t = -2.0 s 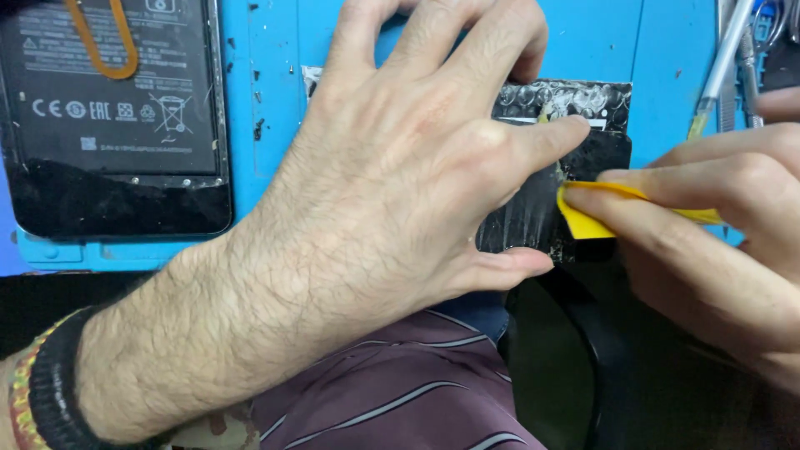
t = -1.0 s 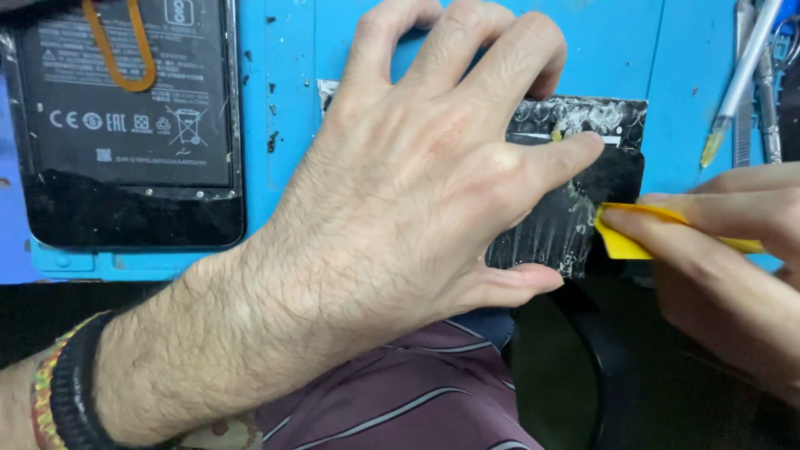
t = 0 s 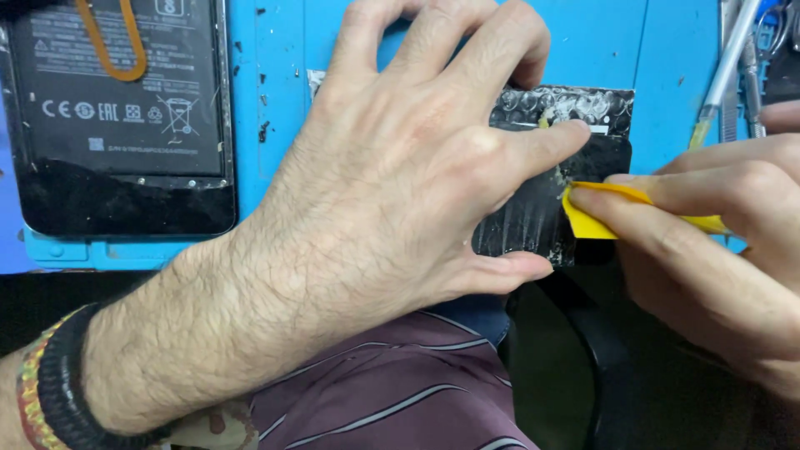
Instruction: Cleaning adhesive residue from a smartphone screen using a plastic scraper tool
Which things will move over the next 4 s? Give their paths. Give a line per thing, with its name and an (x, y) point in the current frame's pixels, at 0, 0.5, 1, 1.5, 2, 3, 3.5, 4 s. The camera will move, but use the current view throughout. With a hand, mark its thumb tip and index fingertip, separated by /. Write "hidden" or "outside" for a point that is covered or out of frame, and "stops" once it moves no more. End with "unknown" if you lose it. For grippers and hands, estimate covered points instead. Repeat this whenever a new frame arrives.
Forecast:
yellow plastic scraper: (598, 222) (592, 218) (617, 231) (598, 234) (590, 221) (621, 227) (596, 233) (592, 232)
right hand: (618, 223)/(574, 188) (613, 212)/(572, 189) (657, 217)/(587, 194) (612, 219)/(563, 195) (602, 213)/(565, 187) (662, 216)/(597, 189) (682, 220)/(612, 195) (614, 227)/(571, 205)

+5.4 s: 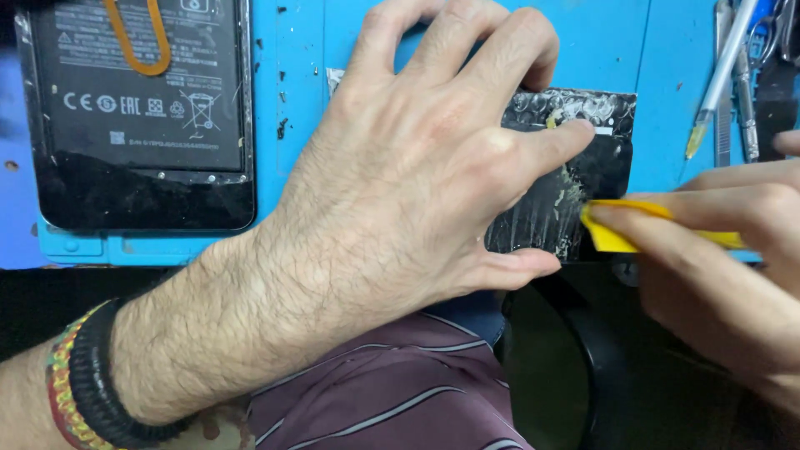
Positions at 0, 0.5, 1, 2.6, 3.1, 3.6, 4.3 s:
yellow plastic scraper: (618, 236) (608, 234) (599, 232) (611, 224) (619, 227) (627, 229) (598, 222)
left hand: (558, 271)/(549, 139) (559, 264)/(555, 127) (569, 257)/(567, 135) (549, 256)/(543, 148) (548, 252)/(543, 138) stops

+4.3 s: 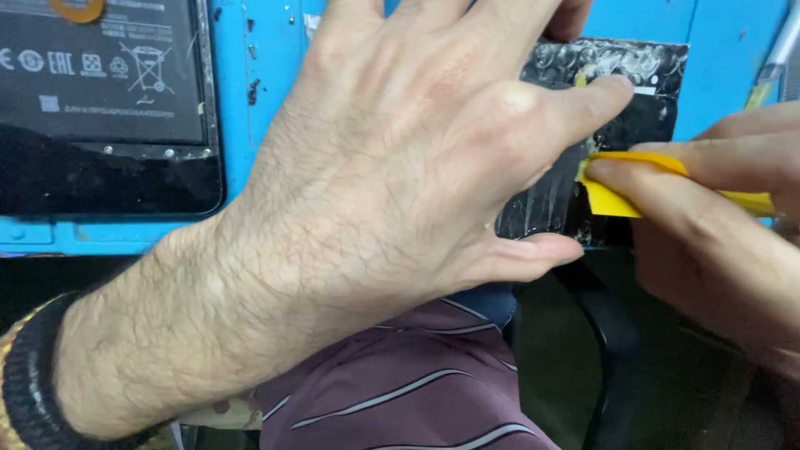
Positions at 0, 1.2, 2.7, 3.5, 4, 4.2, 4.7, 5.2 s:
yellow plastic scraper: (618, 199) (630, 187) hidden (632, 212) (633, 205) (628, 198) (660, 224) (629, 221)
left hand: (559, 230)/(556, 90) (564, 242)/(566, 94) (565, 248)/(566, 89) unknown
right hand: (702, 198)/(638, 171) (658, 164)/(608, 142) unknown

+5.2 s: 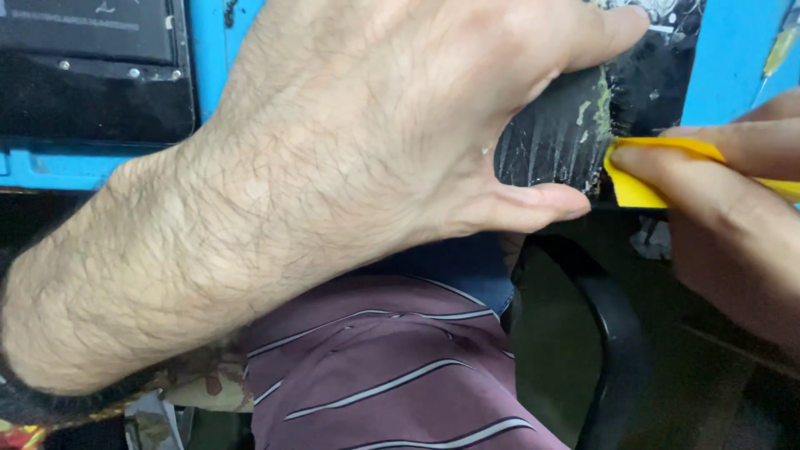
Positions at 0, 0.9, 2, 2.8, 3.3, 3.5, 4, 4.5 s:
yellow plastic scraper: (642, 189) (649, 187) (644, 164) (688, 179) (649, 184) (637, 175) (674, 184) (647, 179)
right hand: (681, 193)/(653, 149) (648, 181)/(637, 143) (664, 152)/(636, 119) (658, 184)/(651, 144) (676, 194)/(651, 149) (691, 177)/(639, 148) (652, 211)/(639, 152) (667, 188)/(656, 145)

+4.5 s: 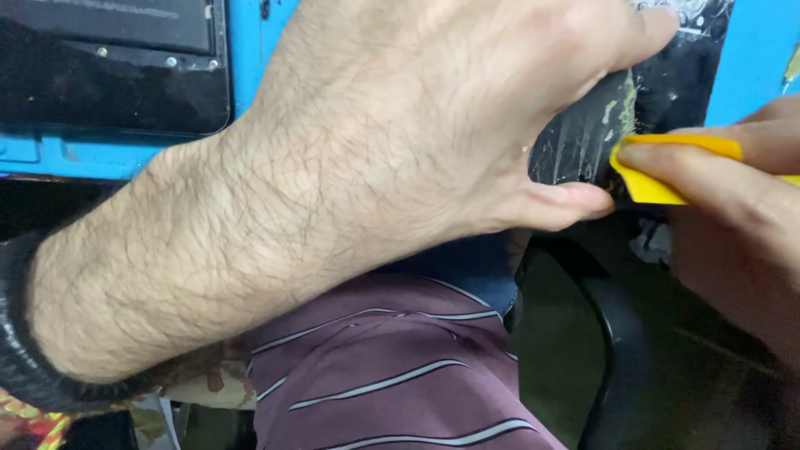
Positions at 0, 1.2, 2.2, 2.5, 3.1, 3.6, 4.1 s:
yellow plastic scraper: (656, 185) (655, 174) (699, 197) (697, 200) (678, 195) (648, 187) (685, 184)
right hand: (676, 194)/(666, 152) (664, 169)/(651, 132) (710, 176)/(662, 153) (714, 183)/(660, 157) (684, 198)/(656, 156) (666, 203)/(661, 160) (699, 184)/(670, 155)

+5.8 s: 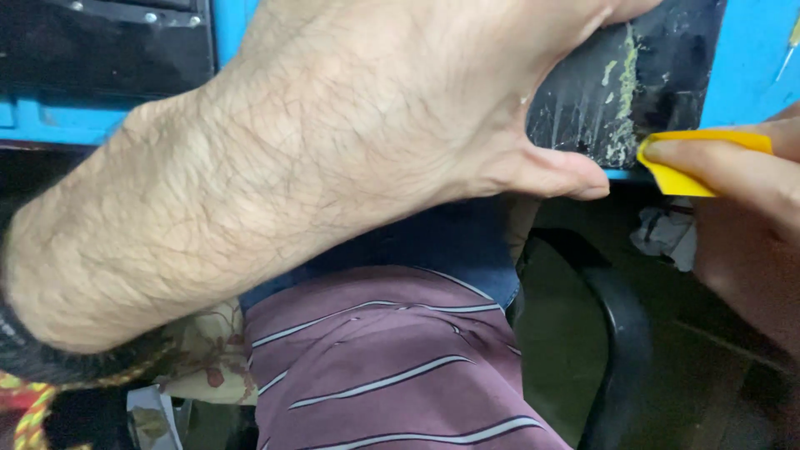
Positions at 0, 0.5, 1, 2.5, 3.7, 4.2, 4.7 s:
yellow plastic scraper: (686, 179) (769, 160) outside (710, 192) (784, 202) (765, 203) (767, 200)

